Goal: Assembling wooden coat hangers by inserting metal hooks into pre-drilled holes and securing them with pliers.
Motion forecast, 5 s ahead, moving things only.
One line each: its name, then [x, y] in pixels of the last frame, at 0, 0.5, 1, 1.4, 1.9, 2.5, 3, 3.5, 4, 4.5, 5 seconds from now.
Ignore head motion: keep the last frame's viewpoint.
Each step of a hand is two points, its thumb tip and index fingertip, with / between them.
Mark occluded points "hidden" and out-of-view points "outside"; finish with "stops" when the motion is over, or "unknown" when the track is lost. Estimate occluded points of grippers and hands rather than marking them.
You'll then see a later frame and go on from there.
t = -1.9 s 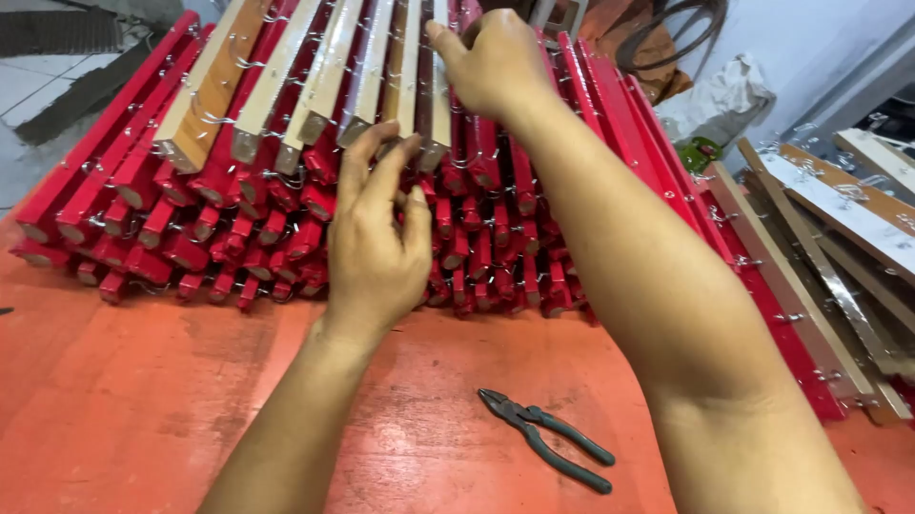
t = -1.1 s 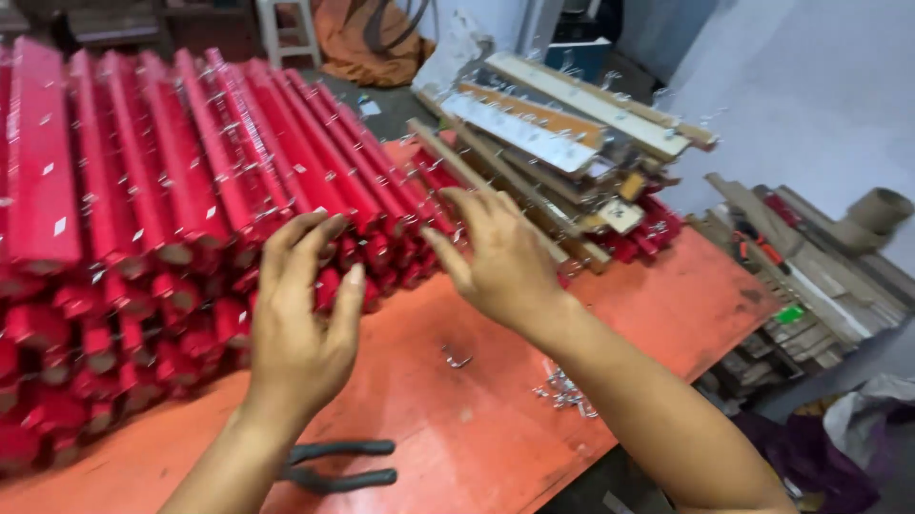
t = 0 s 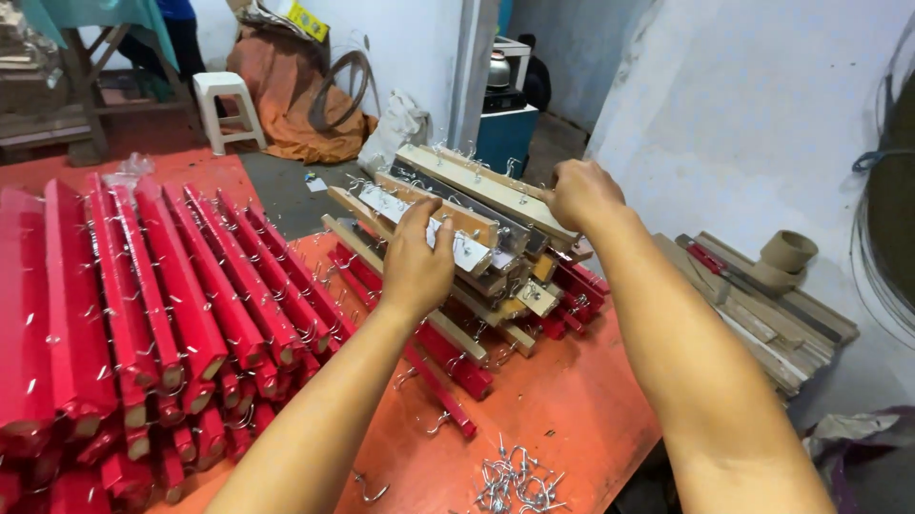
pale wooden hook rack with white face: [508, 181] [508, 181] [527, 181] [524, 180] [535, 175] [562, 139] [386, 283] outside outside outside outside
left hand: [446, 222]/[440, 203] [498, 220]/[497, 205] [485, 231]/[488, 219] [476, 230]/[483, 217] [474, 235]/[480, 222] [461, 228]/[465, 202] [379, 314]/[361, 233] outside/[172, 476] outside outside outside
right hand: [543, 195]/[556, 188] [589, 177]/[620, 207] [595, 202]/[598, 223] [598, 200]/[605, 216] [600, 201]/[617, 202] [640, 180]/[650, 176] [624, 181]/[592, 195] [306, 360]/[319, 403] [66, 493]/outside outside outside

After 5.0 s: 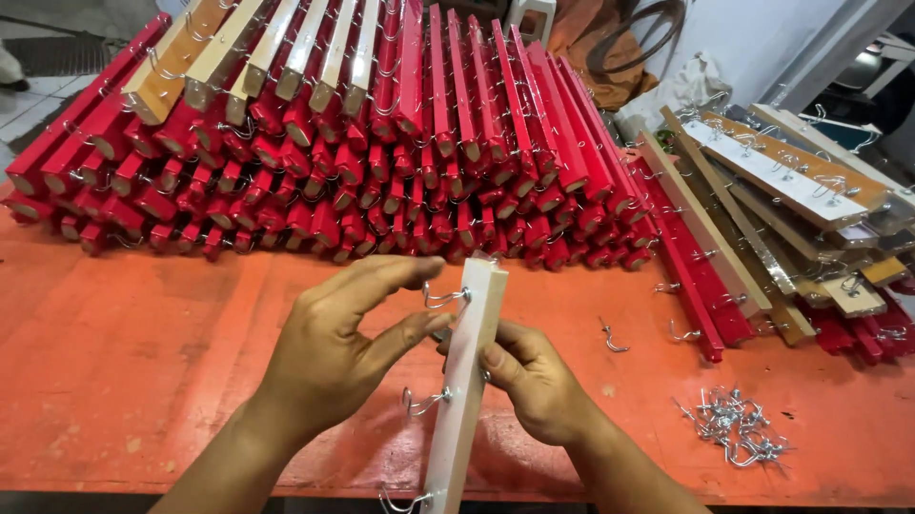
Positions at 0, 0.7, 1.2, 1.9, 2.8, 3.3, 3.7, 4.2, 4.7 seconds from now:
pale wooden hook rack with white face: [456, 421] [448, 412] [444, 416] [437, 431] [421, 426] [427, 437] [428, 441] [389, 432] [399, 434]
pliers with dark teal handles: [442, 337] [442, 337] [459, 345] [475, 352] [520, 348] [533, 363] [531, 362] [452, 398] [436, 400]
left hand: [440, 320]/[439, 265] [453, 216]/[502, 251] [472, 234]/[458, 291] [503, 300]/[463, 311] [464, 294]/[449, 318] [466, 310]/[447, 326] [468, 314]/[449, 329] [405, 295]/[400, 317] [384, 231]/[414, 272]
right hand: [481, 346]/[442, 334] [469, 362]/[432, 354] [461, 374]/[423, 340] [460, 388]/[449, 315] [525, 358]/[500, 361] [550, 374]/[530, 386] [543, 368]/[531, 386] [469, 370]/[461, 431] [418, 431]/[430, 422]

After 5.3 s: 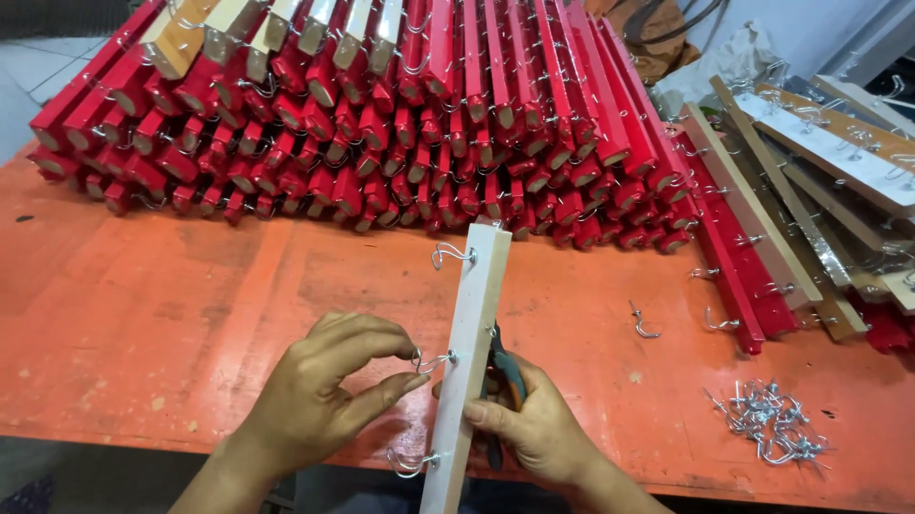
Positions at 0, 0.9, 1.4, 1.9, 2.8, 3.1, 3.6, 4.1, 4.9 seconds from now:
pale wooden hook rack with white face: [459, 407] [437, 418] [432, 422] [429, 429] [412, 426] [417, 423] [409, 417] [403, 409] [419, 388]
pliers with dark teal handles: [502, 376] [477, 391] [474, 386] [471, 394] [498, 402] [504, 399] [498, 387] [479, 392] [458, 433]
left hand: [418, 380]/[412, 357] [328, 342]/[429, 287] [406, 286]/[424, 334] [457, 336]/[442, 334] [419, 344]/[424, 315] [433, 347]/[431, 315] [417, 336]/[425, 306] [404, 329]/[418, 299] [384, 229]/[423, 247]
right hand: [463, 408]/[453, 380] [443, 438]/[435, 395] [442, 436]/[431, 384] [439, 453]/[426, 391] [507, 413]/[513, 428] [506, 410]/[523, 428] [497, 399]/[519, 415] [479, 375]/[511, 420] [423, 480]/[430, 446]

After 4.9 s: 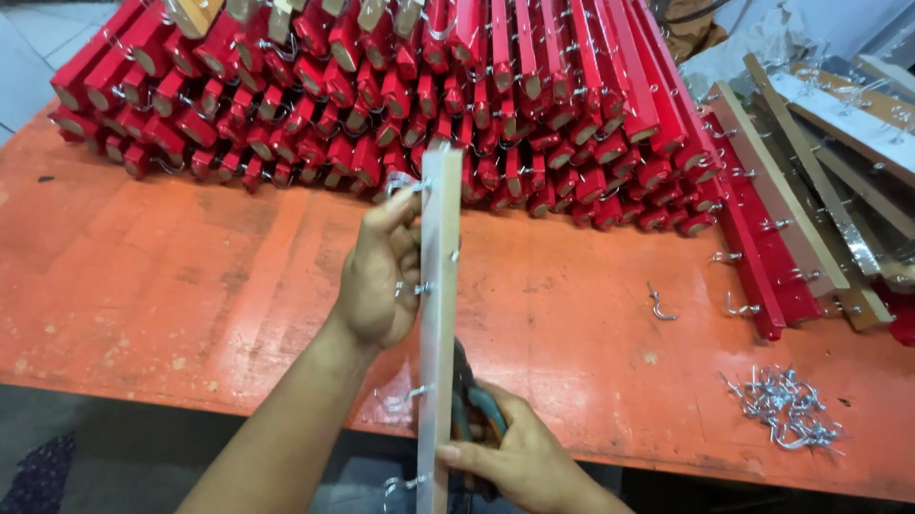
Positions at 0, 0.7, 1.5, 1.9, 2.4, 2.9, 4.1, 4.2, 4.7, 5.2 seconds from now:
pale wooden hook rack with white face: [436, 357] [543, 255] [498, 251] [474, 248] [462, 256] [463, 253] [446, 262] [445, 260] [467, 252] [608, 311]
pliers with dark teal handles: [472, 404] [571, 297] [530, 299] [505, 288] [500, 290] [554, 316] [489, 356] [489, 358] [529, 318] [633, 258]
left hand: [407, 194]/[445, 215] [482, 264]/[471, 288] [364, 196]/[464, 177] [448, 189]/[493, 207] [492, 236]/[482, 217] [492, 257]/[480, 231] [462, 243]/[452, 229] [460, 240]/[452, 230] [458, 191]/[474, 202] [496, 220]/[503, 236]
right hand: [436, 448]/[443, 416] [517, 341]/[523, 308] [491, 347]/[487, 314] [471, 339]/[467, 318] [463, 342]/[472, 319] [565, 325]/[562, 350] [503, 329]/[498, 402] [501, 333]/[497, 398] [505, 364]/[499, 308] [580, 360]/[573, 256]

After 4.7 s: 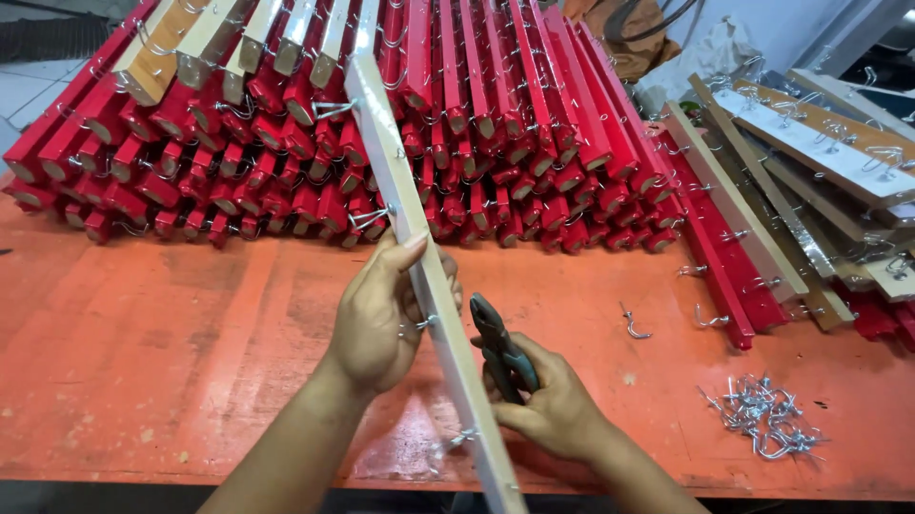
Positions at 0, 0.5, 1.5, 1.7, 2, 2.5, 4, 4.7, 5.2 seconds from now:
pale wooden hook rack with white face: [433, 297] [571, 348] [508, 304] [473, 334] [443, 388] [427, 432] [452, 445] [435, 450] [423, 451]
pliers with dark teal handles: [502, 354] [590, 293] [547, 319] [517, 326] [480, 366] [464, 396] [482, 413] [470, 420] [464, 422]
left hand: [416, 241]/[433, 249] [455, 267]/[464, 281] [377, 296]/[398, 264] [365, 245]/[422, 257] [394, 323]/[437, 297] [437, 451]/[440, 356] [433, 426]/[461, 371] [477, 454]/[455, 386] [455, 451]/[441, 407]
right hand: [482, 404]/[472, 347] [547, 401]/[536, 293] [499, 330]/[496, 311] [459, 367]/[447, 344] [437, 424]/[435, 382] [419, 481]/[399, 413] [445, 490]/[440, 439] [426, 513]/[435, 465] [434, 510]/[414, 449]

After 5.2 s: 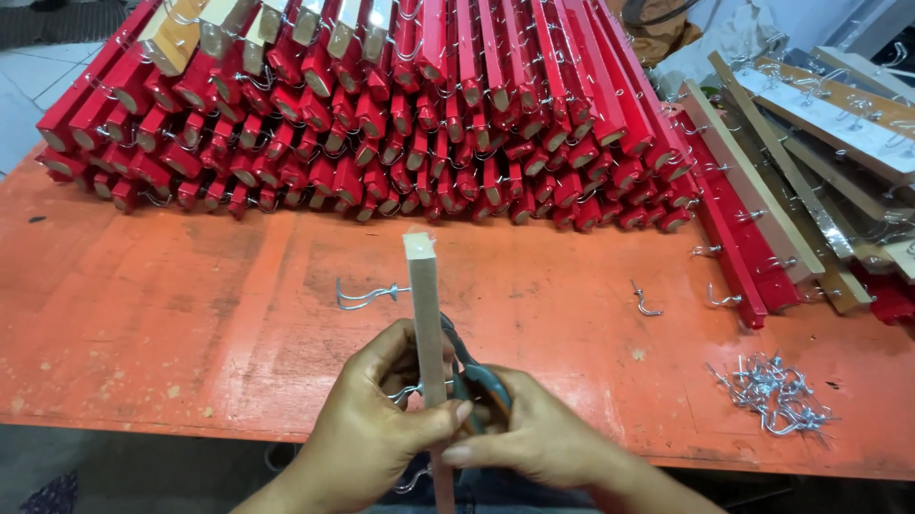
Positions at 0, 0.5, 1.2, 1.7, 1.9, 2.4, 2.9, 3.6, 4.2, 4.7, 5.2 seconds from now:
pale wooden hook rack with white face: [433, 404] [422, 401] [430, 394] [410, 387] [414, 387] [464, 386] [464, 389] [457, 403] [439, 407] [427, 408] [411, 410]
pliers with dark teal handles: [473, 380] [524, 389] [522, 381] [466, 424] [468, 430] [505, 375] [500, 385] [488, 407] [474, 406] [468, 404] [533, 346]
left hand: [465, 404]/[451, 363] [455, 404]/[437, 360] [461, 402]/[443, 352] [439, 385]/[424, 340] [446, 383]/[429, 335] [488, 380]/[479, 319] [427, 269]/[445, 224] [494, 334]/[473, 239] [478, 339]/[459, 267] [469, 343]/[450, 287] [445, 353]/[421, 302]
right hand: [444, 458]/[425, 405] [544, 408]/[541, 417] [532, 390]/[564, 417] [479, 410]/[456, 454] [480, 419]/[447, 452] [479, 437]/[464, 376] [467, 450]/[463, 378] [457, 473]/[439, 394] [444, 479]/[427, 393] [440, 480]/[430, 411] [562, 370]/[528, 356]

